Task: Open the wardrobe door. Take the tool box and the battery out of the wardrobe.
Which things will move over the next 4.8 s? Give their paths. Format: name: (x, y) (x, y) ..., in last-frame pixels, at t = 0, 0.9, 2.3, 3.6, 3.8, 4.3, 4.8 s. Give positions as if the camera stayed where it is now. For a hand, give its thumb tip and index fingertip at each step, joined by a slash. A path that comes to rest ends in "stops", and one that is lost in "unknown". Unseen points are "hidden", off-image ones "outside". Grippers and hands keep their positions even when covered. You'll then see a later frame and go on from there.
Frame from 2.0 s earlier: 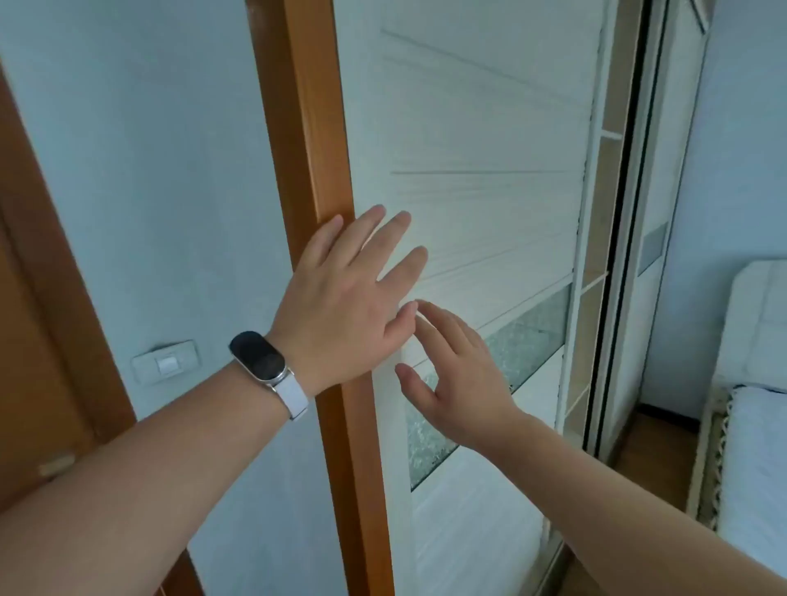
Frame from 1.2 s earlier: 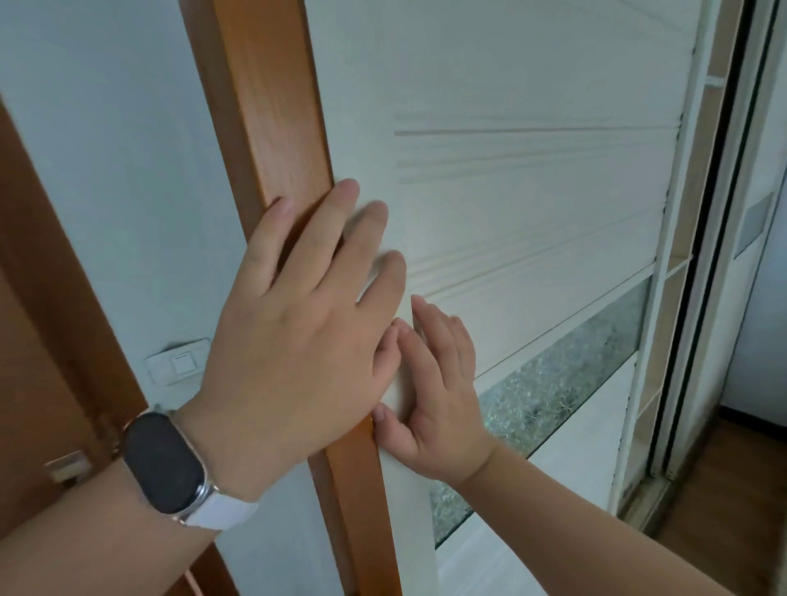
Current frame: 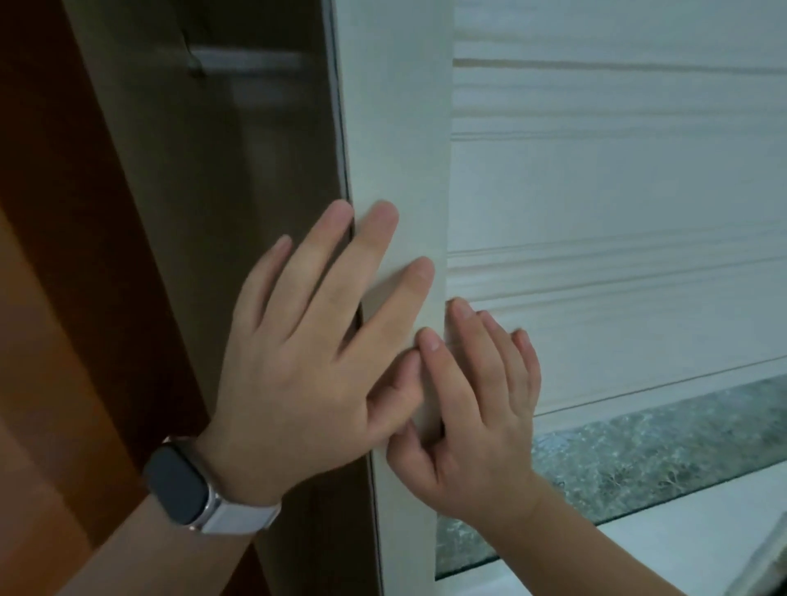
white sliding wardrobe door: (590, 283) (734, 281) outside outside outside stops
left hand: (406, 332)/(408, 252) (556, 309)/(586, 236) outside outside (748, 349)/(766, 309) (518, 452)/(511, 430) (450, 511)/(445, 486)
right hand: (406, 397)/(427, 320) (558, 362)/(581, 299) outside outside outside (581, 457)/(586, 432) (502, 510)/(504, 495)

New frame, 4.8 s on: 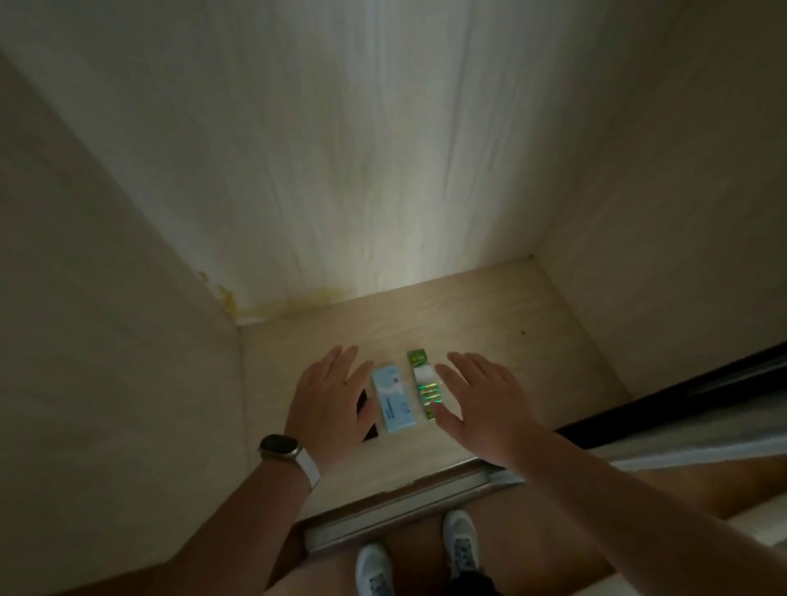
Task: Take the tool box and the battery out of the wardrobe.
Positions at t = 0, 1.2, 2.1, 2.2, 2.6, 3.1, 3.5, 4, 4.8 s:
black screwdriver tool case: (368, 418) (368, 418) (354, 416) stops
green battery pack: (425, 382) (425, 382) (423, 381) (424, 384) (423, 385) (390, 382) (389, 384) stops
left hand: (370, 397)/(367, 365) (369, 419)/(341, 407) (360, 422)/(347, 419) stops
right hand: (435, 405)/(443, 375) (427, 410)/(444, 408) (421, 407)/(436, 396) (420, 408)/(432, 397) (424, 409)/(430, 402) (394, 406)/(399, 399) (394, 408)/(401, 398) (379, 419)/(403, 398) (396, 422)/(411, 393)

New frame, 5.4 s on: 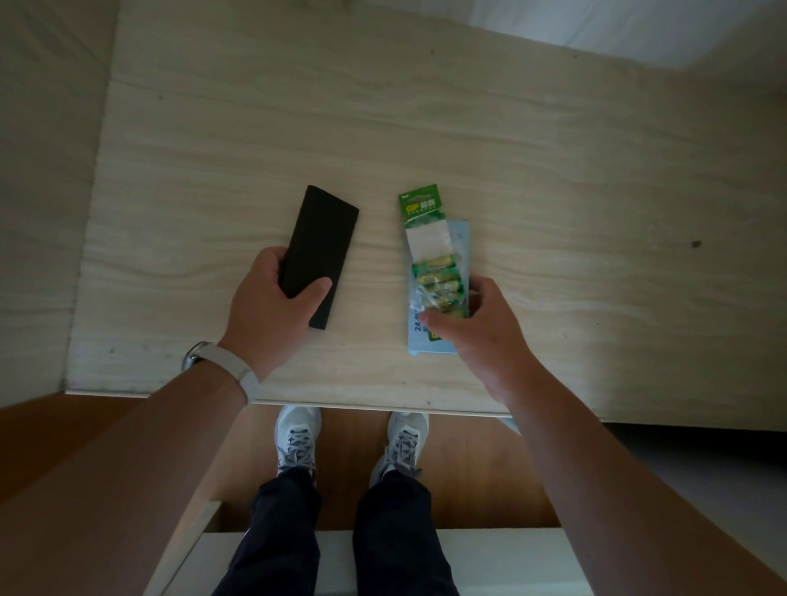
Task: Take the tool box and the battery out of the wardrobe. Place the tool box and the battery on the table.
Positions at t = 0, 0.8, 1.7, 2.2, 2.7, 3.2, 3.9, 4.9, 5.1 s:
black screwdriver tool case: (318, 254) (320, 226) hidden hidden hidden hidden hidden hidden hidden
light blue cardboard box: (440, 289) (462, 265) (660, 108) hidden hidden hidden hidden hidden hidden
green battery pack: (433, 259) (467, 227) hidden hidden hidden hidden hidden hidden hidden
left hand: (324, 277)/(300, 259) (332, 255)/(299, 236) unknown
right hand: (419, 317)/(447, 286) (447, 309)/(488, 269) unknown

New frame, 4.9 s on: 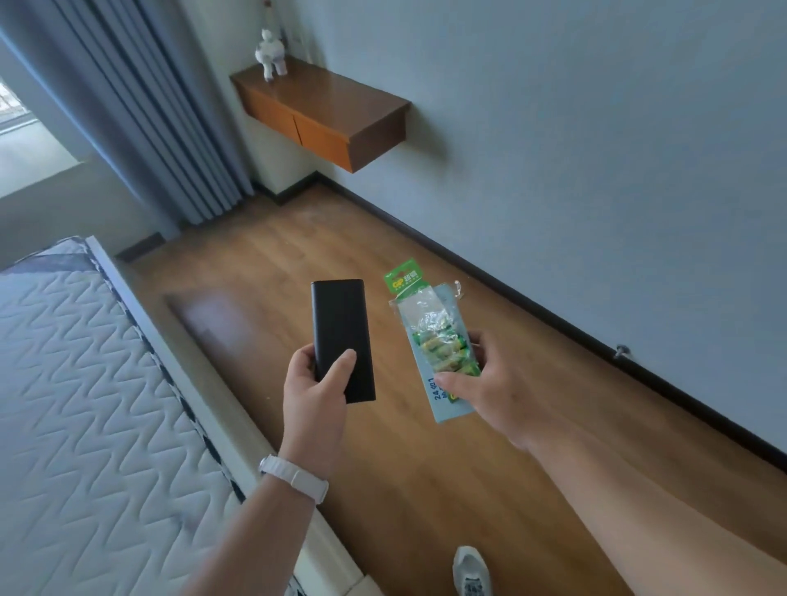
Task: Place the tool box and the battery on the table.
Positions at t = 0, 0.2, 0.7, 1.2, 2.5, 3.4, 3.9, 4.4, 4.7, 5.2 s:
black screwdriver tool case: (343, 339) (382, 312) (358, 292) (260, 237) (198, 126) (145, 104) (160, 91) (203, 58) (220, 46) (227, 29)
light blue cardboard box: (439, 354) (478, 320) (464, 288) (349, 237) (267, 120) (195, 98) (206, 88) (243, 59) (254, 47) (253, 31)
green battery pack: (433, 328) (470, 296) (456, 265) (343, 218) (259, 107) (190, 87) (203, 79) (240, 50) (253, 38) (255, 23)
left hand: (350, 353)/(337, 344) (391, 323)/(372, 317) (370, 301)/(351, 298) (264, 245)/(257, 242) (202, 129)/(198, 132) (146, 106)/(145, 108) (158, 89)/(161, 98) (202, 57)/(203, 66) (219, 44)/(220, 53) (224, 27)/(228, 37)
right hand: (435, 378)/(447, 343) (476, 343)/(481, 311) (462, 307)/(468, 279) (343, 250)/(357, 232) (262, 125)/(270, 116) (188, 100)/(202, 97) (200, 92)/(212, 87) (237, 59)/(249, 58) (248, 46)/(260, 47) (246, 32)/(260, 33)

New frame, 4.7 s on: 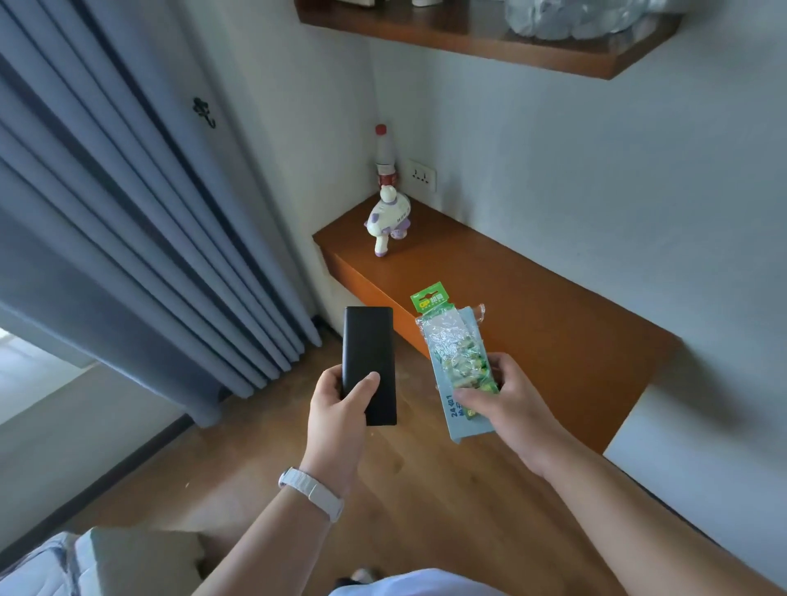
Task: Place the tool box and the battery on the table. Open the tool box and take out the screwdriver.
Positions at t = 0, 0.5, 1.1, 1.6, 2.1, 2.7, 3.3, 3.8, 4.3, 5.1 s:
black screwdriver tool case: (370, 365) (362, 271) (371, 240) (411, 230) (448, 219) (447, 243) (438, 268) (443, 277) (450, 274) (462, 273)
light blue cardboard box: (460, 375) (432, 292) (429, 266) (470, 256) (493, 254) (476, 278) (472, 301) (472, 305) stops
green battery pack: (455, 349) (433, 272) (437, 250) (477, 240) (498, 239) (485, 263) (479, 283) (481, 290) (508, 303) (518, 320)
left hand: (373, 378)/(365, 370) (360, 275)/(359, 279) (365, 240)/(370, 245) (408, 230)/(406, 229) (446, 219)/(443, 216) (443, 245)/(443, 244) (436, 269)/(436, 267) (441, 277)/(440, 276) (447, 275)/(447, 273) (460, 272)/(458, 272)
right hand: (454, 391)/(467, 361) (418, 301)/(441, 288) (410, 272)/(441, 264) (455, 261)/(480, 253) (479, 258)/(502, 250) (464, 275)/(485, 278) (464, 297)/(479, 301) (477, 303)/(487, 310) (501, 320)/(507, 322) (514, 337)/(521, 344)

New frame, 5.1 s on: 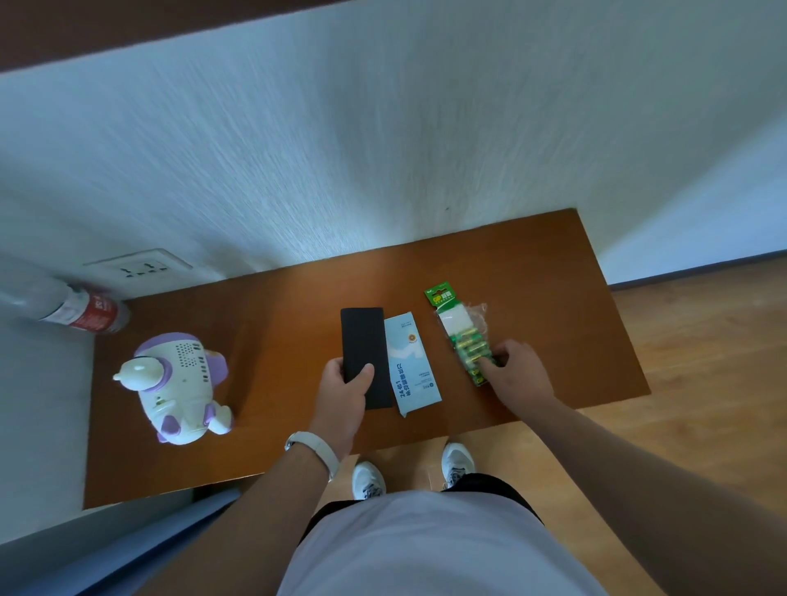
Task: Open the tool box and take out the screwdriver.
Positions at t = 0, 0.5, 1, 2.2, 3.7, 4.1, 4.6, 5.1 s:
black screwdriver tool case: (366, 356) (369, 334) (378, 342) (354, 337) (342, 378) stops
green battery pack: (461, 333) (410, 349) stops
left hand: (365, 360)/(360, 358) (369, 339)/(365, 337) (370, 333)/(372, 333) (335, 327)/(334, 308) (268, 353)/(275, 356) (260, 356)/(274, 352) (252, 357)/(266, 350) (249, 348)/(259, 335)
right hand: (482, 358)/(491, 355) (438, 332)/(439, 328) (388, 293)/(379, 314) (363, 327)/(369, 329) (390, 358)/(389, 356) (396, 356)/(396, 352) (405, 364)/(406, 357) (410, 379)/(416, 366)

